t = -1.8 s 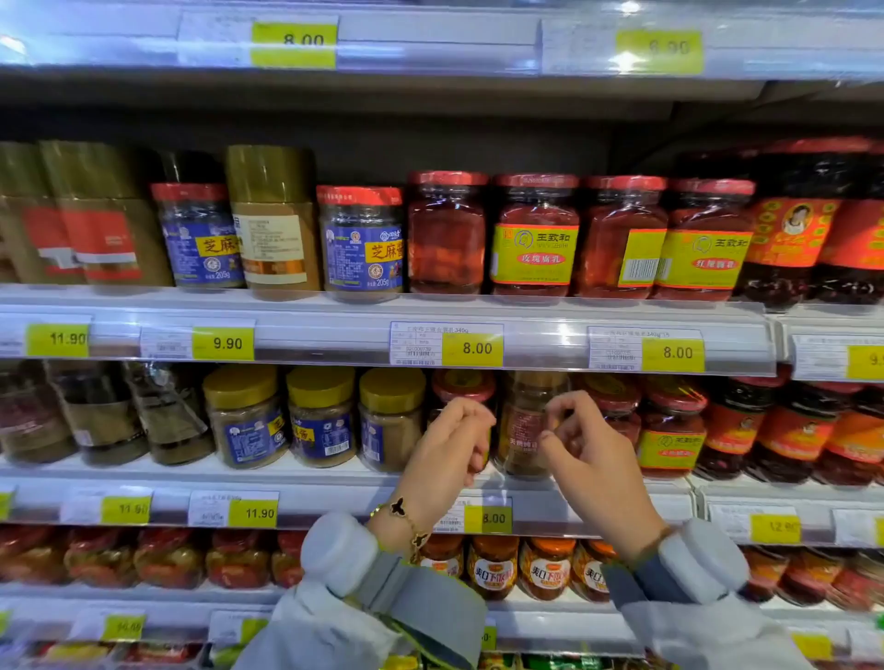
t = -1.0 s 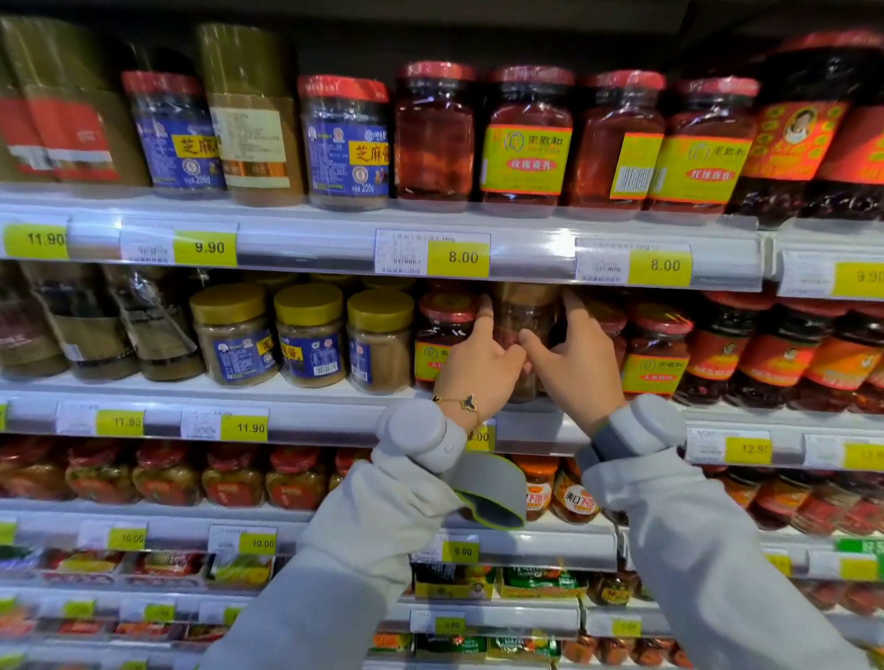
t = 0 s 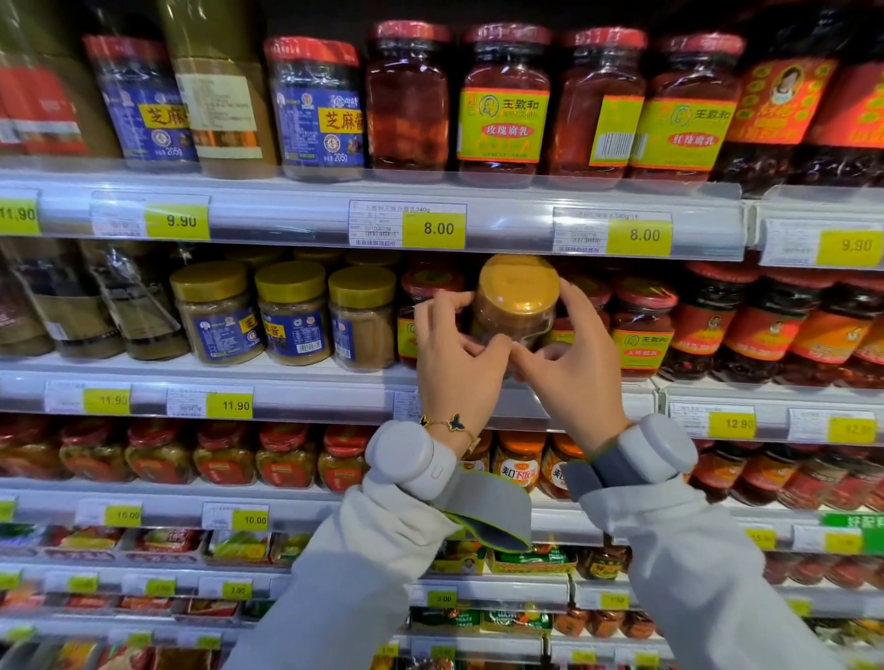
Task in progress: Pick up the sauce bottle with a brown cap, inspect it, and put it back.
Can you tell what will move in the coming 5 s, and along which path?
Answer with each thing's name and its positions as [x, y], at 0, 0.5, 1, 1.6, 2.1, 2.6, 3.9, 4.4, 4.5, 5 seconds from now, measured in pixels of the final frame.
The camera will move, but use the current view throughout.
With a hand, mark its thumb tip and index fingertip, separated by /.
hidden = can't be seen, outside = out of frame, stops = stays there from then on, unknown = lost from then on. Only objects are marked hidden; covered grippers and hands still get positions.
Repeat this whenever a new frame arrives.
brown-capped sesame paste jar: [514, 309] [529, 330] [467, 322] [141, 323] outside outside outside outside outside outside
left hand: [500, 335]/[478, 302] [512, 365]/[500, 303] [452, 363]/[436, 287] [202, 369]/[171, 278] outside outside outside outside outside outside
right hand: [504, 338]/[540, 273] [485, 357]/[537, 283] [439, 375]/[469, 279] [130, 373]/[175, 290] outside outside outside outside outside outside

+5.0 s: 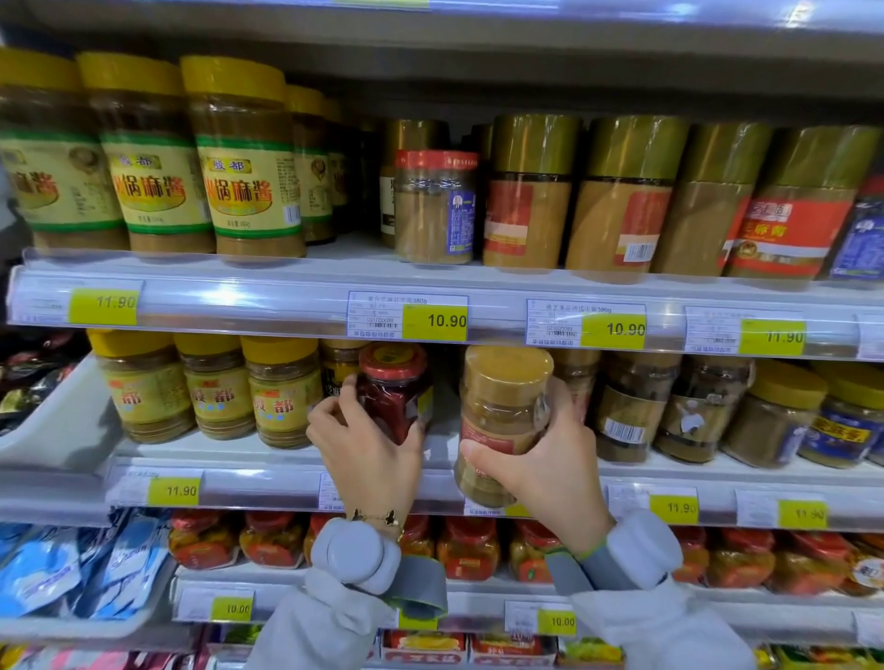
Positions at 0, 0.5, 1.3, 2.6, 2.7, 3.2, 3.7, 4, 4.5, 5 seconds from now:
brown-capped sesame paste jar: [500, 423] [480, 406] [479, 391] [483, 392] stops
left hand: [420, 422]/[350, 379] [494, 460]/[444, 377] [489, 407]/[442, 360] [497, 427]/[447, 378] [499, 426]/[443, 374] [494, 436]/[445, 376] [493, 430]/[447, 390] [494, 437]/[441, 398] [496, 436]/[440, 393] [504, 432]/[442, 395]
right hand: [459, 452]/[508, 377] [436, 410]/[502, 373] [472, 408]/[508, 362] [505, 432]/[506, 399] [503, 432]/[504, 401] [504, 443]/[508, 405] [507, 443]/[510, 406] [508, 445]/[513, 402] [513, 448]/[515, 405] [516, 449]/[515, 409]

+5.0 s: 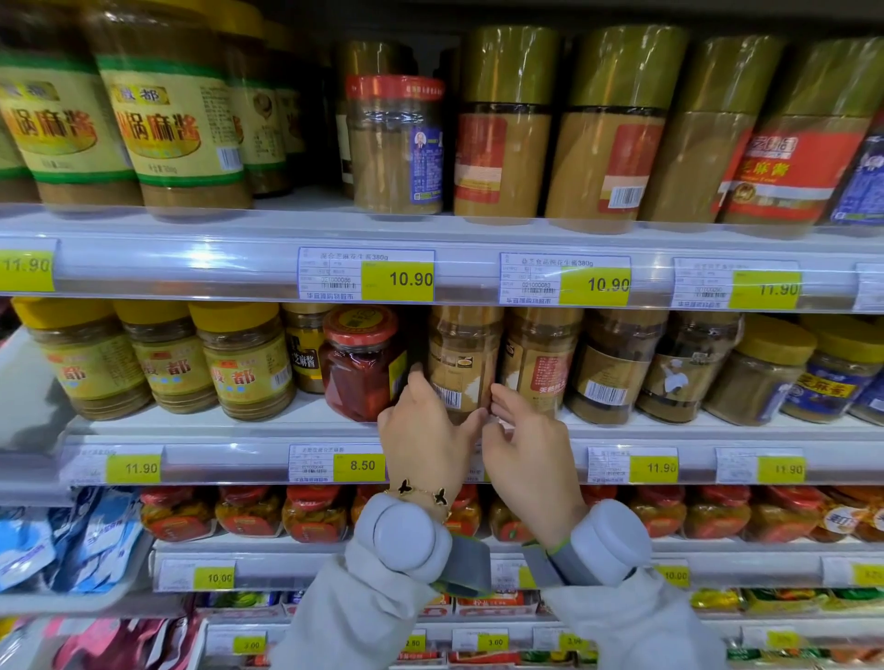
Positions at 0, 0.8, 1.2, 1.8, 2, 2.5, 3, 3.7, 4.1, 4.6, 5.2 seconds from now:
right hand: [492, 415]/[492, 374] [495, 414]/[489, 376] [491, 413]/[491, 370] [498, 414]/[489, 374] [494, 415]/[493, 368] [497, 420]/[490, 372] [503, 429]/[490, 376] [504, 429]/[488, 375] [508, 426]/[489, 376] [500, 436]/[486, 385] [498, 438]/[483, 387]

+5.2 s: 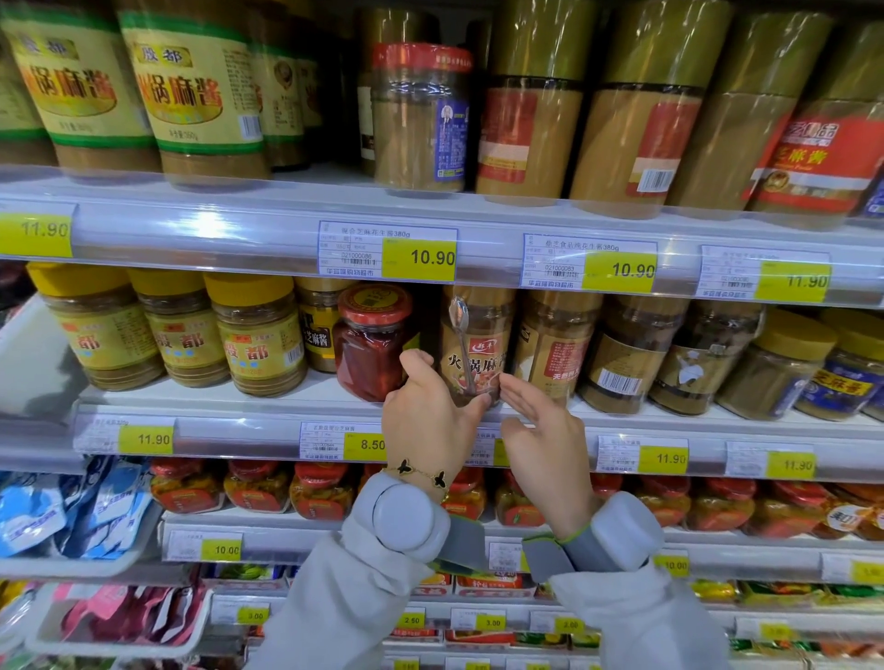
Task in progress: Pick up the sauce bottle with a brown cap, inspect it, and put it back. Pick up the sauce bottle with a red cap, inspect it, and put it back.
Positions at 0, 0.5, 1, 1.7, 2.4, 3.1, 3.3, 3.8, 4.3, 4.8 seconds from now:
red-capped fermented bean curd jar: [374, 341] [374, 341] [374, 343] [374, 338] [354, 378] outside outside outside outside outside
left hand: [490, 384]/[430, 358] [486, 387]/[434, 355] [405, 379]/[328, 336] [414, 355]/[336, 330] [405, 422]/[332, 368] outside outside outside outside outside
right hand: [510, 422]/[496, 371] [512, 422]/[498, 372] [419, 385]/[414, 417] [415, 373]/[392, 399] [340, 422]/[378, 341] outside outside outside outside outside

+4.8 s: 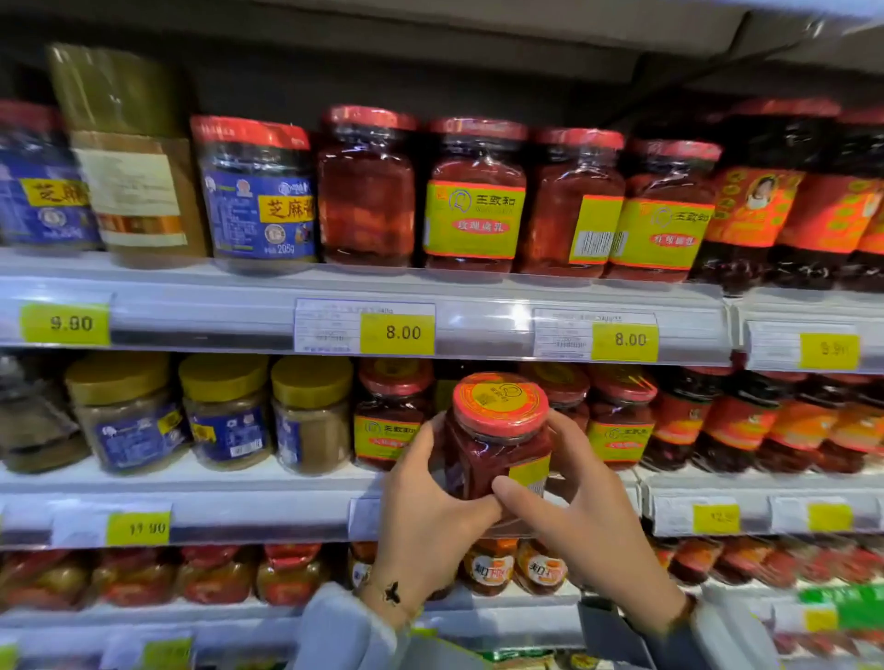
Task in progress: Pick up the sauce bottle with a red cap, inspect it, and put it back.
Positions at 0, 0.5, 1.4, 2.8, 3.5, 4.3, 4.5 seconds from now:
red-capped fermented bean curd jar: [497, 441] [501, 424] [490, 445] [491, 434] [474, 414] [465, 417] [466, 419]
left hand: [524, 494]/[482, 418] [522, 480]/[459, 406] [533, 497]/[461, 404] [520, 496]/[465, 408] [462, 459]/[428, 397] [408, 404]/[388, 371] [389, 391]/[383, 381]
right hand: [491, 489]/[513, 408] [467, 447]/[509, 372] [464, 448]/[489, 362] [489, 413]/[501, 360] [463, 404]/[464, 340] [480, 394]/[469, 360] [485, 397]/[471, 363]

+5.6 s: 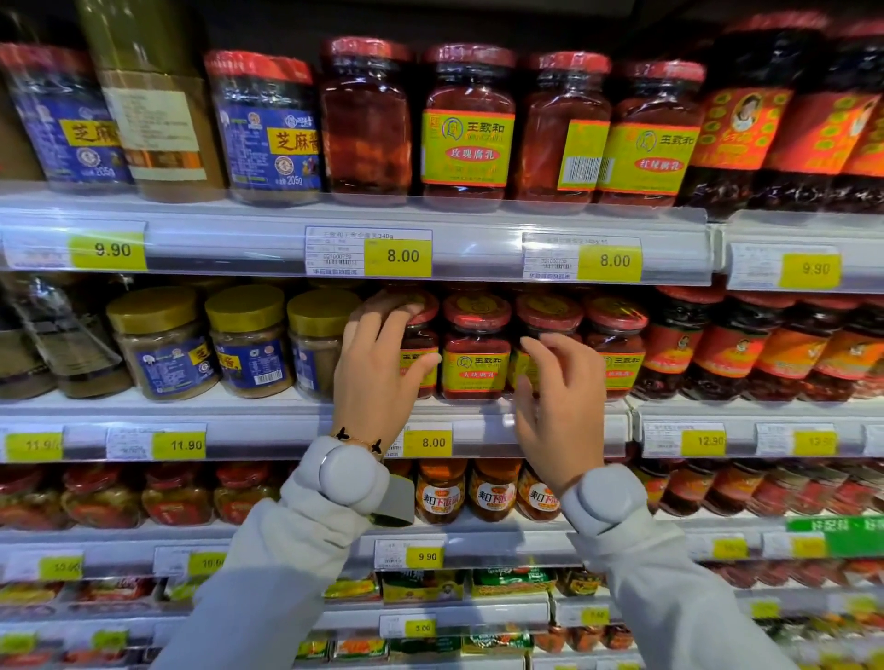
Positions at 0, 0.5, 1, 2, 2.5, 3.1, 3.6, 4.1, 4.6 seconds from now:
red-capped fermented bean curd jar: [544, 343] [544, 343] [555, 347] [593, 351] [579, 374] [563, 401] [574, 367] [581, 398] [578, 374]
left hand: [432, 354]/[406, 318] [433, 358]/[416, 312] [474, 363]/[454, 302] [589, 388]/[542, 311] [614, 425]/[528, 339] [524, 457]/[568, 372] [640, 433]/[552, 313] [563, 423]/[557, 372] [584, 441]/[537, 343]
right hand: [530, 372]/[533, 338] [552, 339]/[572, 319] [543, 338]/[558, 326] [556, 366]/[584, 298] [529, 349]/[572, 285] [546, 367]/[519, 297] [513, 326]/[554, 282] [559, 342]/[549, 285] [538, 340]/[584, 269]

